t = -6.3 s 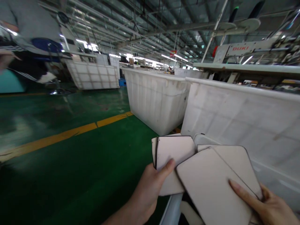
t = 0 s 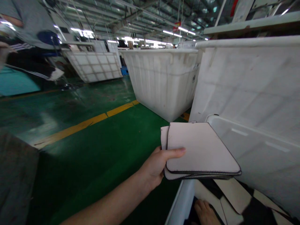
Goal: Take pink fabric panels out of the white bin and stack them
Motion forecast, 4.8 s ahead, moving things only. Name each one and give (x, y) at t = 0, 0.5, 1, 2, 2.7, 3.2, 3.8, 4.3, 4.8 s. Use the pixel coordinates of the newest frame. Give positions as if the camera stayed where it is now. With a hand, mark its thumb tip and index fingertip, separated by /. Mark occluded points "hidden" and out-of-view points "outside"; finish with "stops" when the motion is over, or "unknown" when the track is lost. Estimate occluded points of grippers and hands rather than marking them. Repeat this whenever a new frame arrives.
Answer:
stack of pink fabric panels: (199, 150) (193, 154) (212, 133) (196, 142) (196, 143) (195, 143) (195, 143) (194, 144) (190, 146)
pair of pink fabric panels: hidden (229, 139) (224, 132) hidden hidden hidden hidden hidden hidden
pink fabric panel: hidden hidden hidden hidden hidden hidden hidden (234, 176) (238, 152)
left hand: (185, 151)/(186, 146) (183, 143)/(185, 144) (204, 148)/(194, 118) (187, 143)/(188, 142) (186, 143)/(186, 141) (187, 143)/(186, 141) (185, 145)/(185, 142) (185, 145)/(183, 141) (194, 137)/(196, 141)

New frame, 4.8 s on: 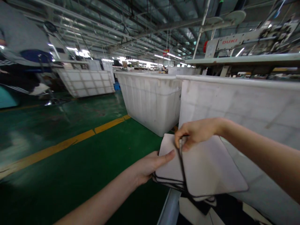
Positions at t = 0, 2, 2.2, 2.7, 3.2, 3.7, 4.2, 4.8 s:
stack of pink fabric panels: (172, 162) (184, 165) (185, 165) (186, 166) (168, 168) (191, 166) (188, 147) (185, 157)
pair of pink fabric panels: hidden hidden hidden hidden (212, 175) (195, 171) hidden hidden
left hand: (175, 154)/(178, 158) (174, 166)/(177, 161) (175, 166)/(177, 162) (175, 166)/(177, 159) (175, 162)/(177, 159) (175, 157)/(179, 156) (173, 162)/(173, 140) (179, 166)/(174, 141)

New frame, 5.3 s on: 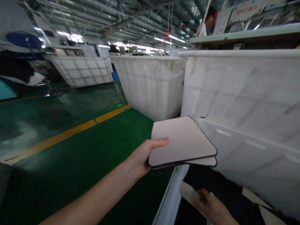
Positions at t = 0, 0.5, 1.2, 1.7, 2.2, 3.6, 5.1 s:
stack of pink fabric panels: (182, 142) (181, 143) (183, 143) (183, 143) (172, 145) (194, 146) (196, 147)
left hand: (168, 141)/(172, 143) (168, 141)/(172, 144) (169, 142)/(173, 144) (170, 142)/(173, 143) (171, 135)/(175, 142) (178, 143)/(181, 145) (179, 141)/(182, 145)
right hand: (198, 199)/(197, 193) (218, 189)/(212, 196) (210, 181)/(202, 178) unknown

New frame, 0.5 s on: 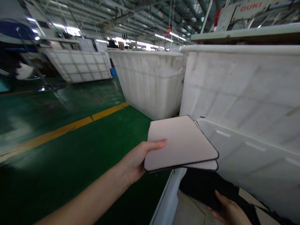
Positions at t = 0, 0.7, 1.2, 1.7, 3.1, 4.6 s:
stack of pink fabric panels: (180, 144) (183, 144) (183, 144) (171, 146) (195, 148) (196, 149)
left hand: (166, 142)/(171, 144) (168, 143)/(172, 145) (169, 143)/(172, 143) (170, 135)/(174, 143) (177, 144)/(181, 146) (179, 142)/(181, 145)
right hand: (217, 191)/(210, 198) (208, 182)/(200, 178) unknown

